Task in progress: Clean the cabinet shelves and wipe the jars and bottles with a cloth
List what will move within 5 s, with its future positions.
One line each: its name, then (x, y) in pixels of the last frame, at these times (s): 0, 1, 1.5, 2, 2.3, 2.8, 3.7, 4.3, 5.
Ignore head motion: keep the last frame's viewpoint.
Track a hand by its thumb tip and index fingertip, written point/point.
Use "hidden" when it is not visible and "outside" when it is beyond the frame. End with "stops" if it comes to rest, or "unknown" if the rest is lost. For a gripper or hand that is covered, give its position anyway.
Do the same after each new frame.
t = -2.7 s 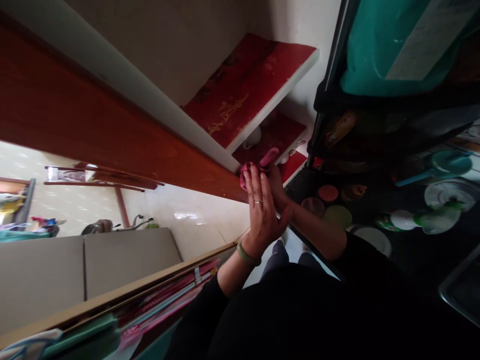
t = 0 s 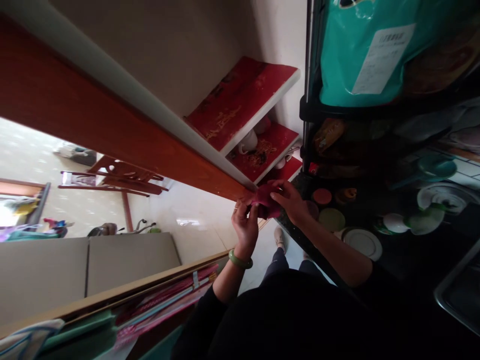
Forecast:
pink cleaning cloth: (265, 199) (270, 222) (240, 185) (232, 169) (250, 183) (256, 185) (243, 178) (249, 182) (249, 182)
left hand: (255, 202)/(257, 200) (255, 211)/(262, 210) (274, 210)/(256, 187) (271, 200)/(240, 178) (276, 207)/(255, 188) (277, 207)/(257, 190) (273, 204)/(247, 182) (272, 206)/(254, 187) (261, 213)/(250, 188)
right hand: (271, 192)/(274, 186) (263, 204)/(268, 208) (244, 181)/(242, 179) (229, 167)/(236, 169) (245, 178)/(252, 181) (249, 181)/(255, 181) (242, 173)/(248, 176) (250, 181)/(255, 184) (262, 200)/(252, 182)

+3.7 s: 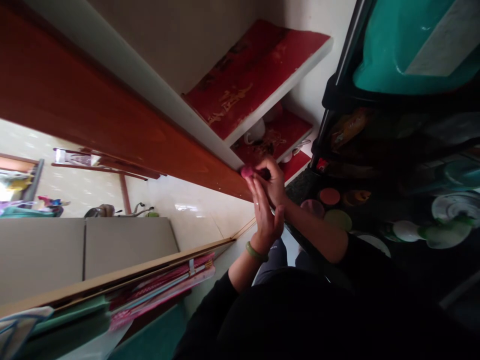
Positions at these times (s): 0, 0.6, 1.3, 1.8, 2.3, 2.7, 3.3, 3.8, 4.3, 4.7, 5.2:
pink cleaning cloth: (250, 173) (255, 177) (255, 178) (227, 151) (236, 164) (253, 176) (255, 174) (254, 174) (255, 177) (247, 167) (252, 171)
left hand: (282, 205)/(254, 179) (279, 206)/(260, 183) (267, 214)/(256, 184) (262, 212)/(230, 175) (268, 211)/(240, 177) (276, 209)/(256, 187) (274, 209)/(257, 188) (272, 211)/(255, 188) (273, 216)/(257, 193) (272, 217)/(255, 192) (273, 214)/(256, 188)
right hand: (249, 167)/(255, 171) (256, 176)/(261, 179) (268, 198)/(259, 178) (244, 179)/(223, 156) (246, 181)/(231, 167) (261, 188)/(250, 182) (253, 177)/(255, 173) (250, 173)/(251, 174) (249, 170)/(250, 172) (241, 164)/(243, 166) (246, 168)/(249, 168)

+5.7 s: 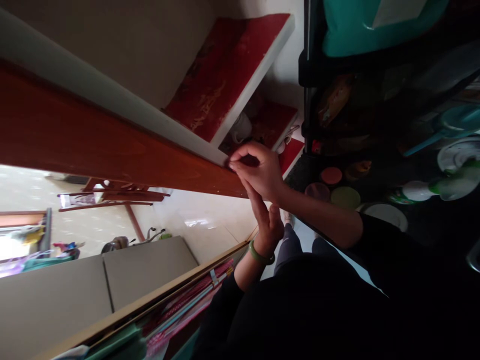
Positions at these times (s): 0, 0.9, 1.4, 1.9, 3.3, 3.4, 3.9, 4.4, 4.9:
pink cleaning cloth: (237, 161) (217, 149) (132, 110) (160, 122) (67, 81) (116, 107) hidden hidden hidden
left hand: (273, 205)/(246, 176) (270, 197)/(231, 167) (247, 194)/(166, 142) (266, 201)/(198, 163) (253, 193)/(159, 135) (254, 201)/(187, 151) (214, 208)/(81, 120) (192, 217)/(33, 110) unknown
right hand: (229, 160)/(231, 161) (209, 149)/(212, 151) (128, 107)/(115, 106) (162, 133)/(165, 132) (37, 67)/(57, 84) (97, 93)/(109, 112) unknown

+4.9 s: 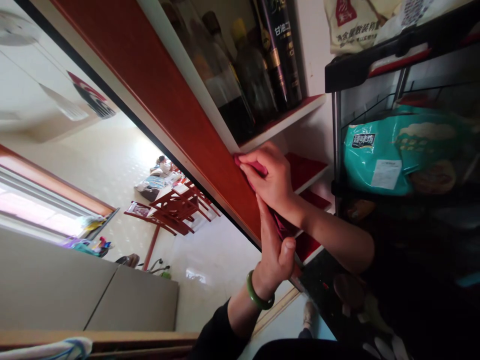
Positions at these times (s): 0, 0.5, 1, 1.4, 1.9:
pink cleaning cloth: (246, 164) (250, 173) (286, 237) (295, 252) (316, 251)
left hand: (287, 245)/(260, 201) (293, 247)/(266, 205) (302, 265)/(294, 247) (303, 266)/(296, 253) (309, 261)/(307, 245)
right hand: (241, 162)/(241, 167) (247, 170)/(244, 174) (288, 237)/(284, 240) (295, 251)/(293, 255) (315, 238)/(314, 237)

